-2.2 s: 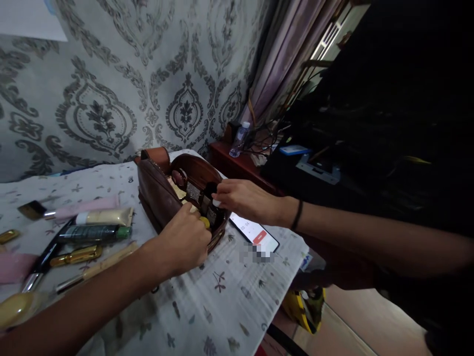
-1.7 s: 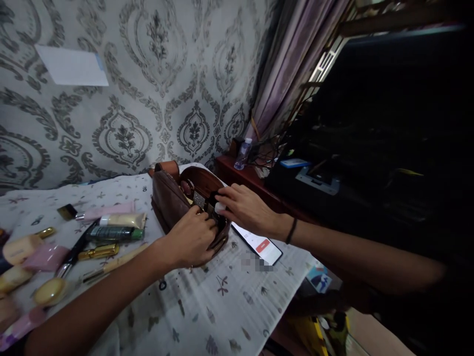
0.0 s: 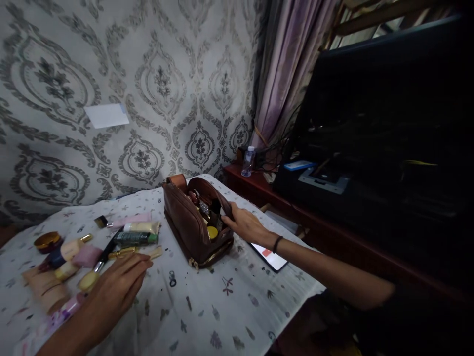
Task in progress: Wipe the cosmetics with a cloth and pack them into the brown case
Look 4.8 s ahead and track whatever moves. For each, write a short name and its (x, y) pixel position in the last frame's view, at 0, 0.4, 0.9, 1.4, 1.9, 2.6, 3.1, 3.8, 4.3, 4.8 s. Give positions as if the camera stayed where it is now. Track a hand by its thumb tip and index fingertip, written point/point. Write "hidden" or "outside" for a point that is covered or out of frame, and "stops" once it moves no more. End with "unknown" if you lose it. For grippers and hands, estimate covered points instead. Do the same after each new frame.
peach jar with navy lid: (63, 254) (63, 254) (63, 254) (63, 254) (75, 244) (63, 255) (65, 255) (84, 248) (121, 278) (128, 285)
left hand: (144, 271)/(156, 265) (101, 307)/(115, 296) (45, 323)/(65, 312) (28, 280)/(43, 266) (69, 252)/(69, 244) (69, 259)/(67, 250) (70, 255)/(64, 252) (80, 257)/(74, 244) (125, 288)/(125, 265) (131, 298)/(132, 265)
right hand: (223, 216)/(228, 208) (216, 235)/(208, 229) (130, 302)/(164, 307) (123, 305)/(126, 301) (129, 304)/(130, 308) (131, 306)/(128, 312) (135, 310)/(126, 313) (137, 309)/(127, 312) (139, 293)/(132, 289) (139, 293)/(133, 272)

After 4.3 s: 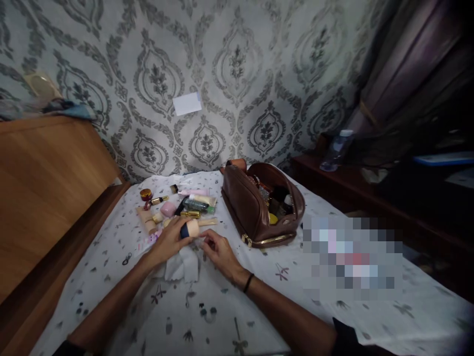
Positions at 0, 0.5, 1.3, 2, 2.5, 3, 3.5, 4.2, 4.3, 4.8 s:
peach jar with navy lid: (190, 229) (194, 236) (194, 238) (196, 233) (186, 239) (182, 239) (180, 237) (179, 235) stops
left hand: (193, 236)/(193, 221) (197, 245)/(198, 223) (189, 259)/(185, 229) (187, 256)/(182, 229) (184, 250)/(180, 227) (180, 245)/(178, 227) (182, 237)/(183, 220) (255, 213)/(273, 199) (253, 214)/(272, 200) (249, 215)/(267, 202)
right hand: (202, 244)/(197, 239) (202, 244)/(198, 228) (200, 247)/(190, 227) (191, 241)/(194, 226) (185, 244)/(183, 228) (186, 248)/(182, 229) (263, 224)/(254, 216) (281, 249)/(267, 242) (283, 250)/(268, 242) (285, 240)/(284, 212)

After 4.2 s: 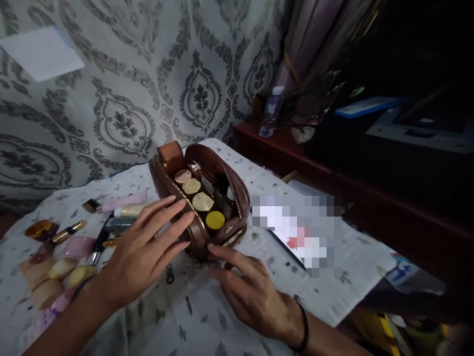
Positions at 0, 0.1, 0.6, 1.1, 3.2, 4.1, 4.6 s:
left hand: (182, 237)/(200, 213) (181, 238)/(198, 215) (177, 238)/(194, 218) (178, 237)/(190, 218) (98, 292)/(108, 266) (57, 312)/(63, 301) (55, 307)/(66, 293)
right hand: (226, 275)/(206, 274) (228, 275)/(207, 273) (230, 253)/(220, 223) (244, 258)/(230, 250) unknown

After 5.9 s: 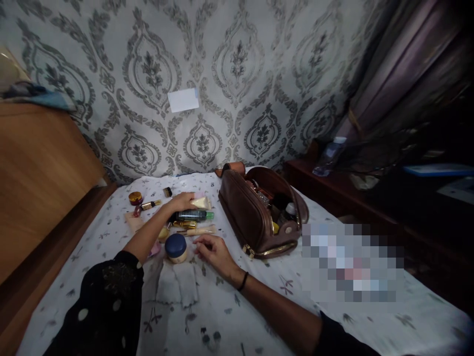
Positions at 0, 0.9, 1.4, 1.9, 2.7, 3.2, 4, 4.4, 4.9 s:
white wiping cloth: (175, 283) (175, 283) (175, 283) (175, 283) (175, 283) (166, 300) (187, 288) (165, 314) (178, 312)
cream tube with white cap: (199, 203) (192, 208) (180, 213) stops
pink and white patterned tube: (154, 249) (154, 249) (154, 249) (149, 253) (183, 283) (188, 292) (194, 281) (185, 291) (191, 287)
left hand: (196, 208)/(193, 204) (196, 206)/(188, 200) (178, 212)/(175, 207) (149, 257)/(149, 253) (181, 289)/(183, 276) (162, 287)/(170, 278) (184, 298)/(190, 300) (163, 310)/(166, 313) (175, 301)/(179, 300)
right hand: (195, 245)/(192, 245) (197, 235)/(197, 227) (197, 237)/(196, 232) (194, 243)/(191, 236) (183, 289)/(183, 277) (198, 272)/(201, 271) (193, 287)/(194, 280) (193, 287)/(193, 281) (193, 292)/(190, 278)

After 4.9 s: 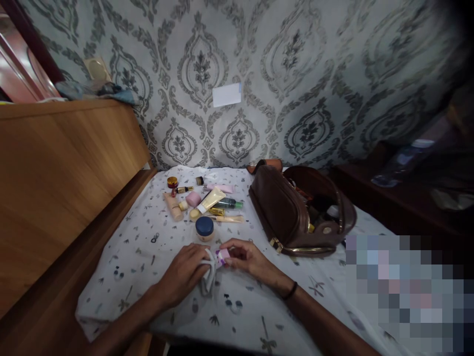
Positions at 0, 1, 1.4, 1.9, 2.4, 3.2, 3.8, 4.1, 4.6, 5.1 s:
white wiping cloth: (208, 273) (190, 278) (225, 276) (198, 294) (223, 285) (286, 275) hidden hidden hidden hidden
pink and white patterned tube: (221, 258) (216, 263) (222, 259) (214, 271) (234, 266) (285, 302) (375, 201) (361, 206) (330, 216) (318, 213)
left hand: (207, 264)/(209, 264) (191, 272)/(196, 263) (223, 269)/(223, 260) (195, 279)/(204, 264) (215, 278)/(215, 273) (270, 271)/(270, 269) (293, 215)/(320, 210) (287, 217)/(309, 212) (291, 219)/(317, 210) (278, 224)/(304, 214)
right hand: (223, 261)/(219, 252) (224, 265)/(222, 254) (224, 272)/(220, 257) (223, 273)/(221, 260) (241, 268)/(232, 250) (308, 302)/(285, 271) (408, 204)/(386, 187) (375, 206)/(347, 197) (327, 222)/(320, 220) (323, 224)/(311, 214)

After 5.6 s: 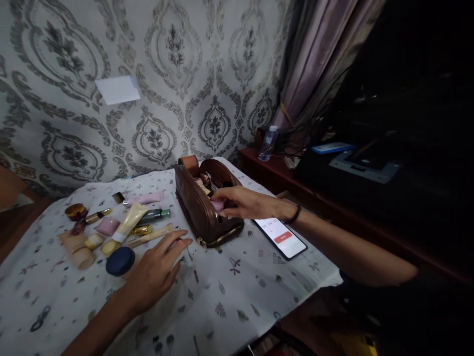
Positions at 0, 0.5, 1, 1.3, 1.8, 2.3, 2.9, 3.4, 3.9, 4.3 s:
white wiping cloth: hidden (168, 271) (108, 295) (71, 261) (130, 224) (68, 291) (86, 287) (98, 284) (129, 264) (122, 268)
peach jar with navy lid: (121, 262) (121, 262) (121, 262) (121, 262) (121, 262) (121, 262) (121, 262) (121, 262) (127, 262) (132, 261)
cream tube with white cap: (130, 222) (130, 222) (130, 222) (130, 222) (135, 213) (92, 261) (106, 276) (101, 277) (51, 322) (51, 322)
left hand: (173, 259)/(192, 245) (156, 278)/(174, 256) (103, 291)/(121, 274) (63, 262)/(69, 247) (132, 231)/(131, 219) (70, 289)/(79, 260) (92, 298)/(95, 274) (97, 283)/(102, 268) (126, 259)/(132, 237) (123, 242)/(130, 222)
right hand: (217, 214)/(215, 209) (215, 214)/(206, 198) (211, 210)/(208, 194) (211, 207)/(206, 202) (151, 250)/(144, 247) (153, 260)/(144, 257) (150, 266)/(142, 264) (151, 263)/(143, 265) (124, 271)/(119, 257) (127, 272)/(124, 255)

